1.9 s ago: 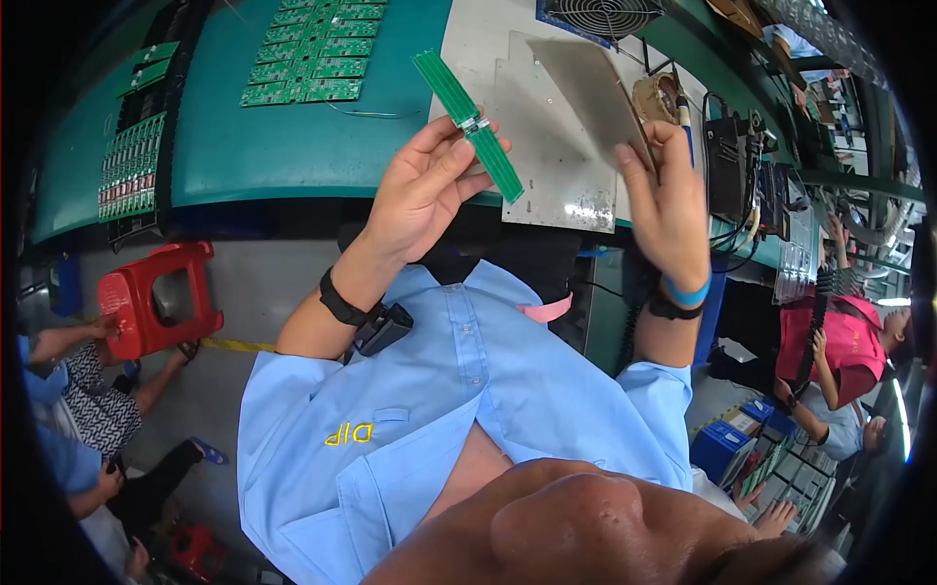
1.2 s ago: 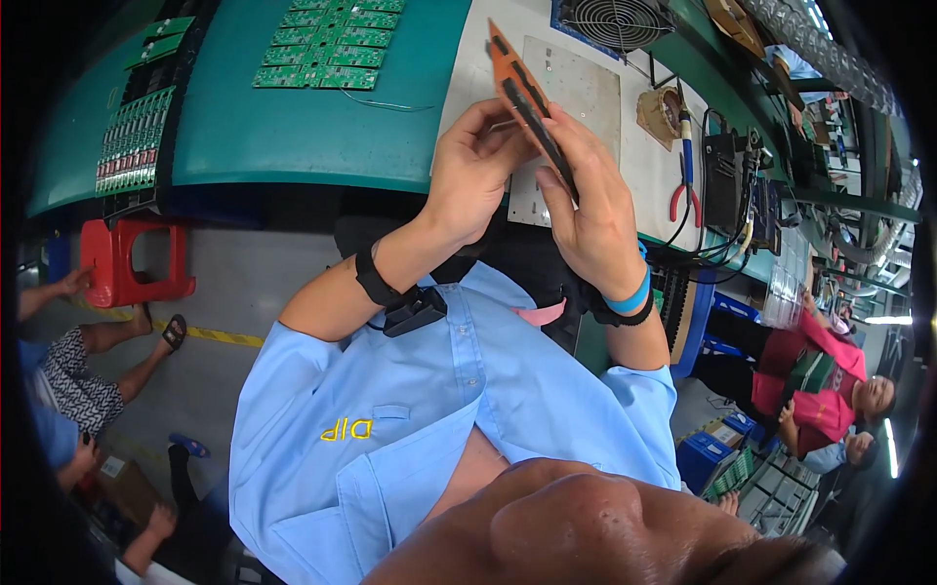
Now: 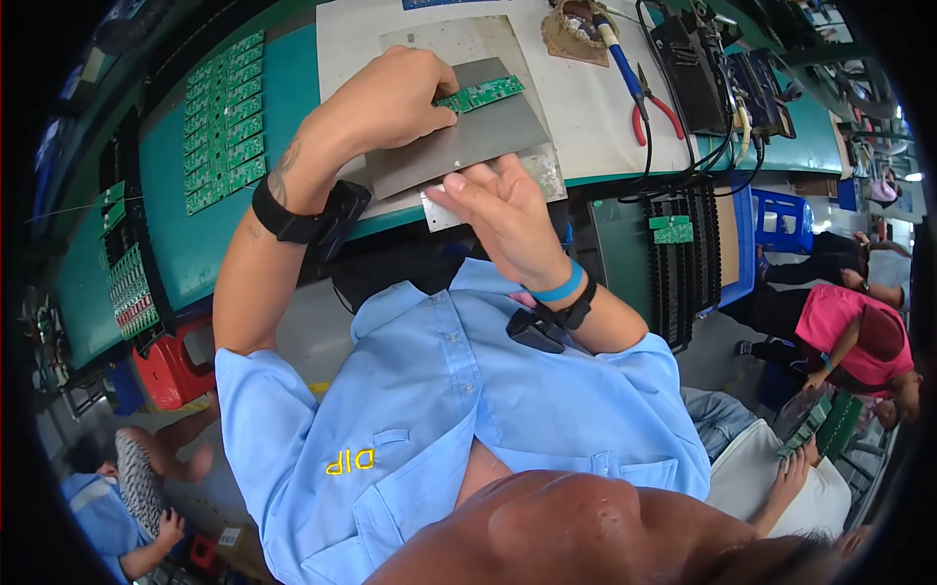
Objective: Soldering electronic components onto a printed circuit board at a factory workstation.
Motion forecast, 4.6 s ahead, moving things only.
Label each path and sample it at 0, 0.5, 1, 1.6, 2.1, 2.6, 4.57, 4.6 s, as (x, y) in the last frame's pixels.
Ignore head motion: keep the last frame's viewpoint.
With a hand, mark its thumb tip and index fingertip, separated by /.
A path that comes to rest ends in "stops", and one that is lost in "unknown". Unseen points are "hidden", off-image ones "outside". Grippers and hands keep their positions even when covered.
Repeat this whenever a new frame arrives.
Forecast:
long green circuit board: (468, 98) (468, 117) stops
blue soldering iron: (618, 56) (618, 56) (618, 56) (646, 82) (589, 147) (572, 157) (557, 153) (558, 153)
thin solder wire: (255, 192) (255, 192) (255, 192) (230, 182) (279, 131) (354, 71) (330, 88) (332, 87)
left hand: (442, 119)/(441, 97) (443, 128)/(448, 110) (440, 129)/(441, 109) (284, 190)/(289, 175) (392, 145)/(391, 134) (447, 121)/(444, 113) (446, 133)/(444, 125) (446, 133)/(444, 125)
right hand: (460, 179)/(462, 135) (528, 201)/(482, 176) (637, 77)/(599, 58) (674, 113)/(667, 88) (594, 168)/(601, 136) (575, 175)/(587, 157) (558, 170)/(570, 158) (557, 171)/(569, 158)

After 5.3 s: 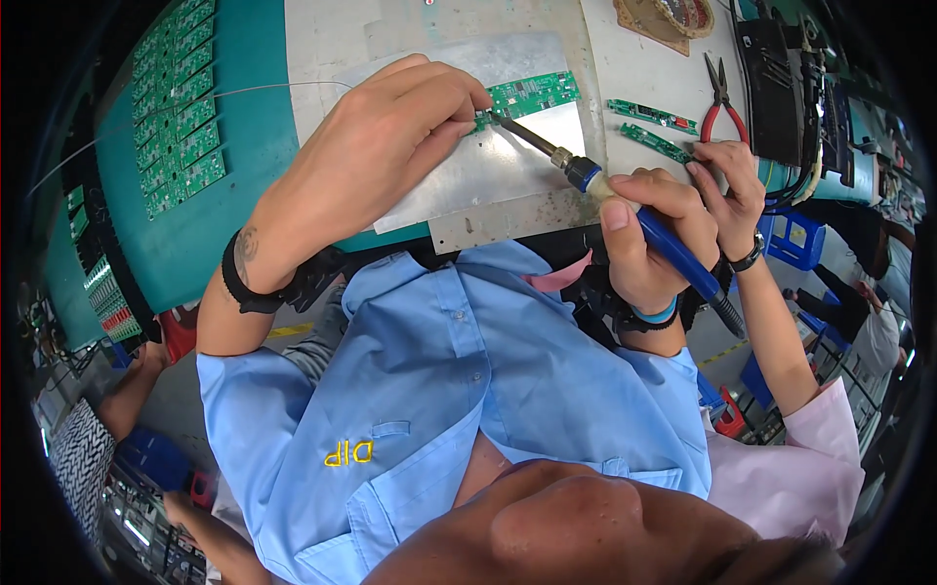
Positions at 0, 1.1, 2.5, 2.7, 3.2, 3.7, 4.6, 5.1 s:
blue soldering iron: (612, 196) (616, 203) (630, 166) (603, 156) (613, 180) stops
left hand: (460, 126)/(465, 111) (470, 130)/(472, 113) (438, 102)/(434, 92) (431, 99)/(424, 90) (441, 105)/(434, 96) (438, 112)/(435, 101) (445, 111)/(438, 102) (446, 111)/(440, 102)
right hand: (600, 196)/(621, 180) (610, 205)/(628, 190) (613, 174)/(636, 149) (597, 184)/(605, 152) (617, 185)/(625, 171) (610, 180)/(621, 163) stops

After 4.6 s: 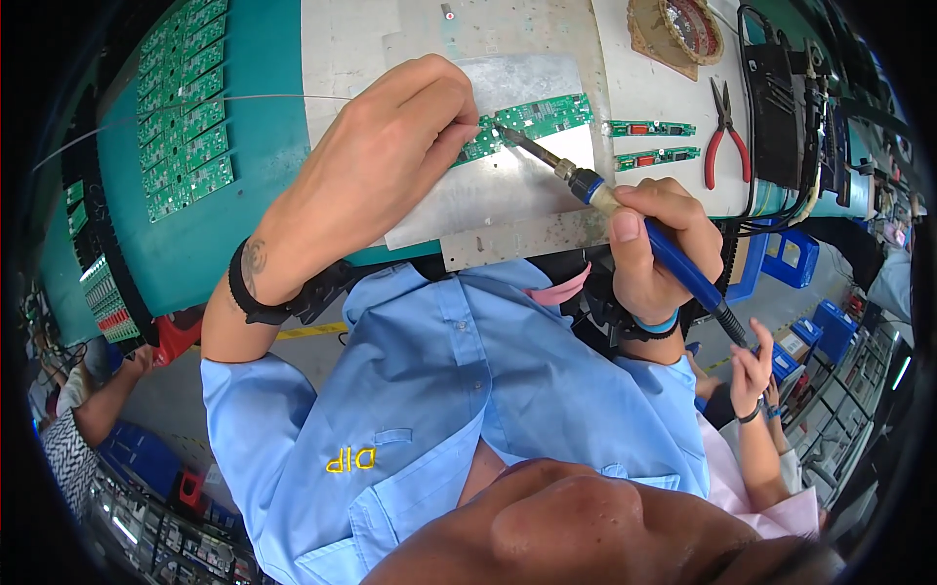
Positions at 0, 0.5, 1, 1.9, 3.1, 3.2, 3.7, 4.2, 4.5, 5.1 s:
long green circuit board: (505, 126) (505, 126) (505, 126) (505, 126) (505, 126) (505, 126) (502, 129) (499, 131) (496, 105) (488, 172)
blue soldering iron: (612, 205) (615, 207) (617, 205) (704, 119) (617, 204) (617, 203) (709, 114) (725, 189) (749, 99) (708, 71)
thin solder wire: (278, 97) (278, 97) (278, 98) (278, 97) (284, 94) (283, 94) (277, 93) (273, 73) (79, 164) (65, 296)
left hand: (457, 131)/(453, 122) (459, 130)/(455, 122) (461, 130)/(457, 121) (456, 123)/(455, 115) (471, 159)/(461, 117) (475, 160)/(461, 116) (469, 166)/(468, 102) (470, 145)/(476, 86) (451, 124)/(453, 59) (448, 205)/(435, 152)
right hand: (612, 210)/(626, 189) (618, 212)/(631, 191) (615, 208)/(630, 193) (711, 131)/(723, 112) (629, 204)/(635, 190) (633, 204)/(638, 189) (709, 118)/(723, 92) (723, 207)/(747, 181) (772, 182)/(760, 132) (691, 145)/(638, 88)

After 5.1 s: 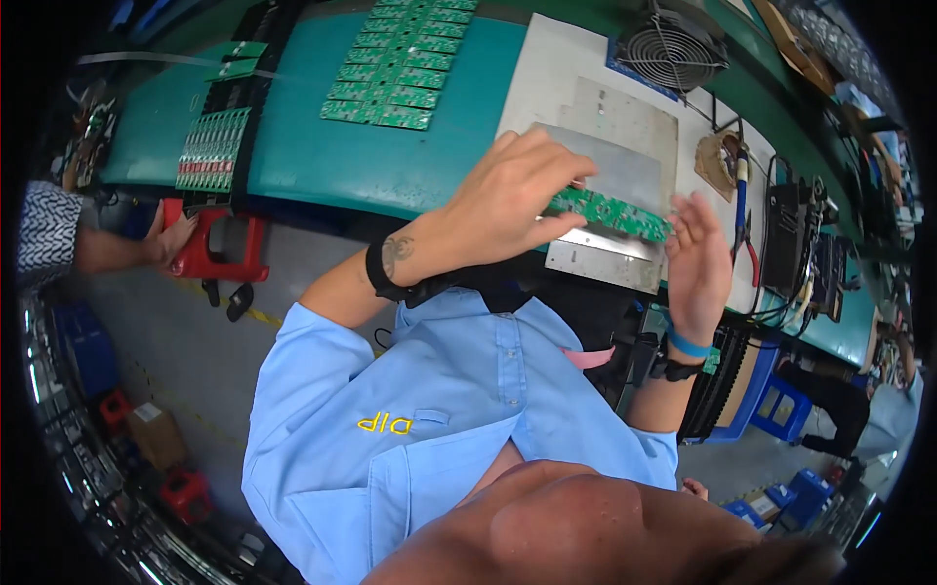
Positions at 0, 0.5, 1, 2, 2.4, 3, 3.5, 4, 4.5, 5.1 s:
long green circuit board: (603, 211) (641, 250) (741, 284) (698, 362) stops
blue soldering iron: (741, 183) (741, 183) (741, 183) (741, 183) (741, 183) (756, 230) (758, 268) (731, 227) (677, 170) (703, 202)
thin solder wire: (249, 70) hidden hidden hidden hidden (433, 109) (433, 109) (433, 109) (433, 109) (373, 59)
narrow circuit board with red component: (696, 248) (696, 248) (696, 248) (696, 248) (696, 248) (695, 248) (700, 257) (610, 210) (607, 208) (601, 201)
narrow circuit board with red component: (697, 230) (697, 230) (697, 230) (697, 230) (697, 230) (697, 230) (697, 230) (695, 232) (639, 191) (624, 195)
left hand: (573, 220)/(590, 177) (518, 208)/(509, 133) (470, 131)/(450, 122) (479, 149)/(467, 123) (572, 191)/(584, 150) (677, 245)/(681, 233) (682, 232)/(687, 224) (602, 171)/(617, 167) (607, 212)/(614, 174) (447, 116)/(454, 104)
right hand: (722, 232)/(695, 196) (687, 287)/(686, 266) (712, 321)/(726, 309) (687, 371)/(686, 368) (738, 325)/(723, 291) (766, 259)/(757, 230) (761, 306)/(771, 289) (703, 255)/(719, 238) (644, 206)/(666, 178) (685, 229)/(702, 203)

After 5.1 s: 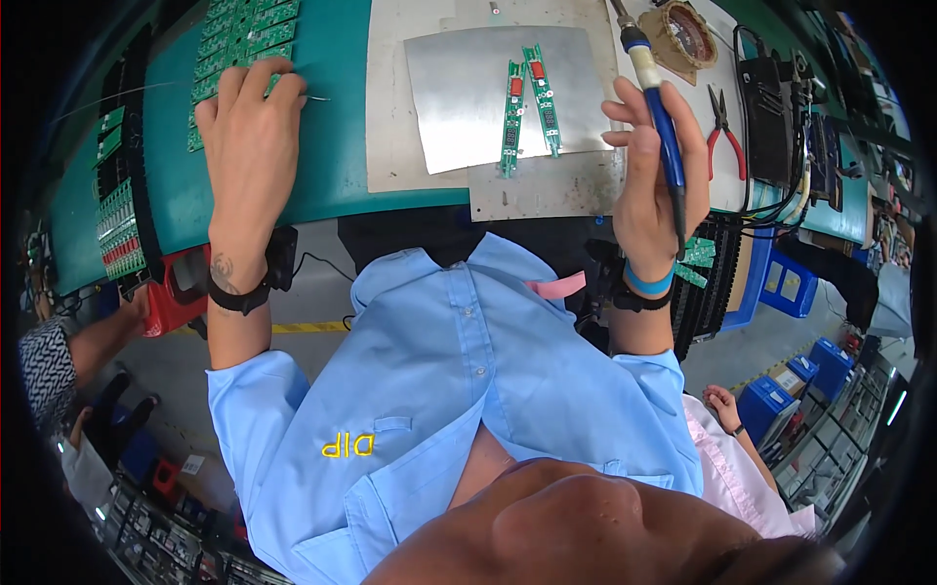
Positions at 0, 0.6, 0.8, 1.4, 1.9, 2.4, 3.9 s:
blue soldering iron: (650, 85) (663, 181) (660, 187) (628, 175) (627, 173) (637, 172) hidden
thin solder wire: (198, 82) (316, 86) (320, 91) (331, 93) (330, 90) (331, 93) (356, 62)
left hand: (290, 97)/(292, 80) (469, 121)/(475, 110) (474, 123)/(477, 112) (478, 130)/(479, 119) (478, 131)/(479, 119) (477, 130)/(478, 119) (500, 109)/(504, 95)
right hand: (632, 128)/(648, 88) (685, 202)/(698, 185) (684, 203)/(695, 193) (645, 186)/(664, 184) (643, 185)/(662, 183) (658, 187)/(674, 184) unknown

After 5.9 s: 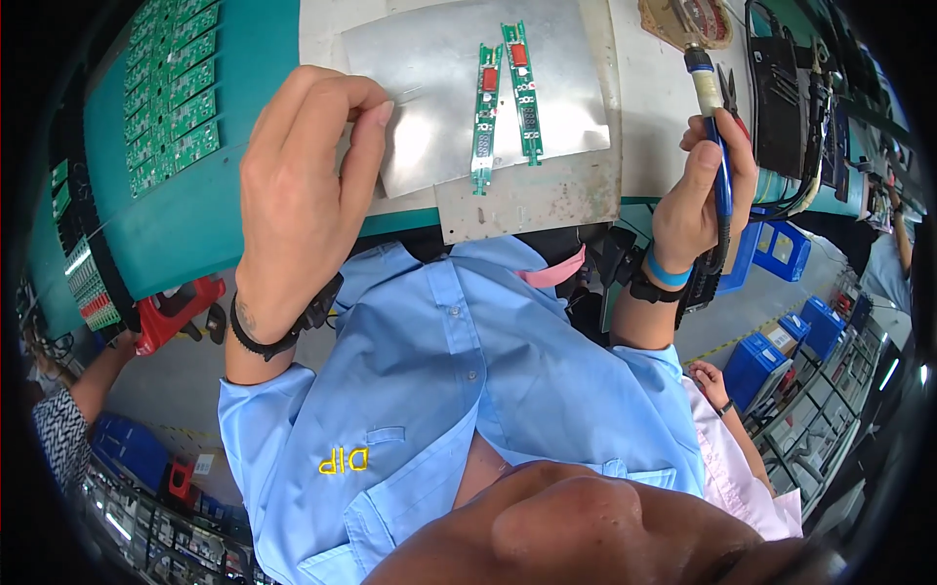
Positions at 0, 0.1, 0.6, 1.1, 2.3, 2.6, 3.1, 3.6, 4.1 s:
blue soldering iron: (709, 97) (709, 102) (748, 109) (743, 111) (745, 116) (740, 109) (759, 65) (725, 43) (716, 36)
thin solder wire: (234, 91) (228, 105) (206, 176) (154, 183) (366, 122) (358, 124) (104, 193) hidden hidden
left hand: (374, 113)/(373, 105) (355, 118)/(353, 110) (313, 141)/(304, 138) (329, 140)/(325, 138) (352, 134)/(342, 135) (348, 138)/(337, 136) (331, 160)/(328, 141) (65, 265)/(48, 259) (72, 190)/(60, 166)
right hand: (713, 146)/(727, 113) (709, 149)/(721, 114) (764, 160)/(757, 122) (762, 154)/(755, 115) (579, 118)/(608, 113) (624, 142)/(635, 130) (778, 114)/(766, 106) (747, 81)/(714, 31) (729, 87)/(690, 44)

